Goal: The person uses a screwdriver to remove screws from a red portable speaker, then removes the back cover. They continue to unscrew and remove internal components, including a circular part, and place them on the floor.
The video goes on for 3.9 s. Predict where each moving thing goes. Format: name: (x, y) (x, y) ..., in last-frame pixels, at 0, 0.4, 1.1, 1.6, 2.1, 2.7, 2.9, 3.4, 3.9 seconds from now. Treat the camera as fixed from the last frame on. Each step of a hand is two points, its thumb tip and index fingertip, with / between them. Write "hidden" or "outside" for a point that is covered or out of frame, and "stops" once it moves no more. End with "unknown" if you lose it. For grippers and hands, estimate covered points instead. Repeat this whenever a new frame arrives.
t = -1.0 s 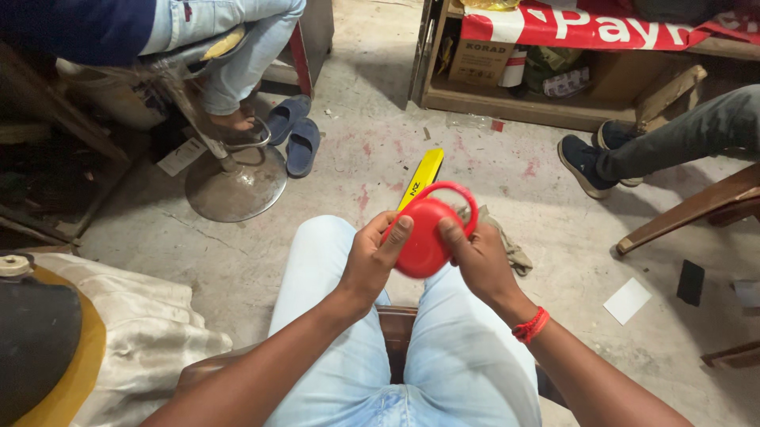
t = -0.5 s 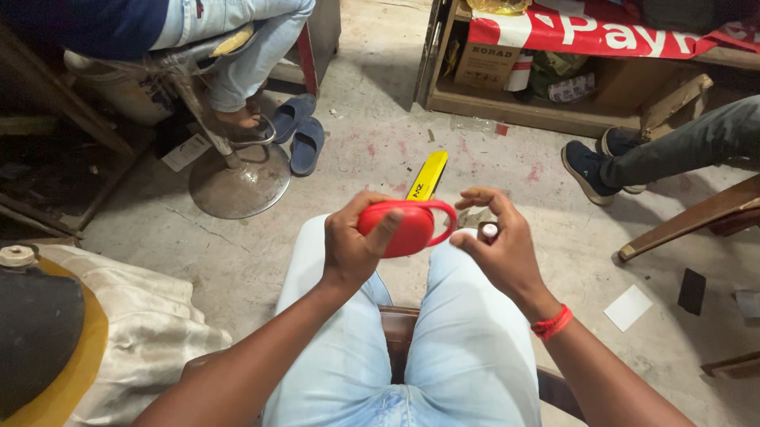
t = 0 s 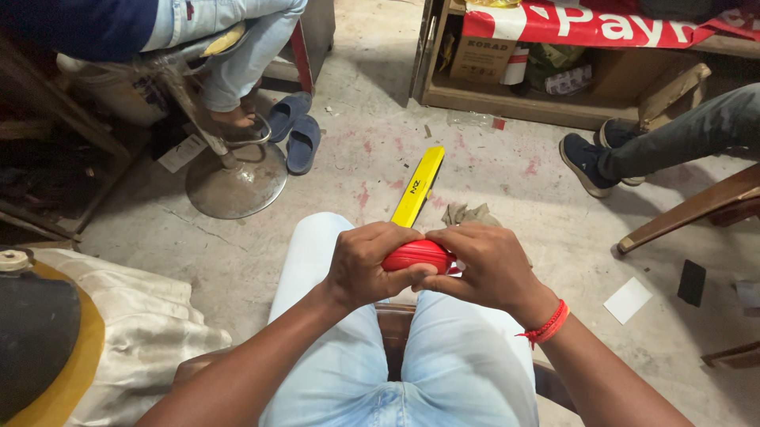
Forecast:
red portable speaker: (417, 257) (416, 258) (417, 247) (431, 275) (430, 238) (443, 265) (443, 254) (431, 236) (436, 241)
small screwdriver with white cap: (455, 270) (455, 271) (465, 257) hidden hidden hidden (497, 263) (472, 265) hidden
left hand: (434, 273)/(415, 235) (433, 271)/(414, 238) (435, 272)/(410, 231) (446, 290)/(423, 256) (437, 257)/(423, 213) (454, 303)/(430, 251) (445, 292)/(432, 230) (432, 256)/(425, 217) (431, 263)/(444, 204)
right hand: (419, 285)/(429, 239) (420, 281)/(428, 243) (425, 284)/(437, 239) (441, 287)/(449, 264) (468, 232)/(445, 234) (439, 289)/(458, 244) (446, 274)/(460, 232) (463, 236)/(432, 214) (455, 243)/(444, 216)

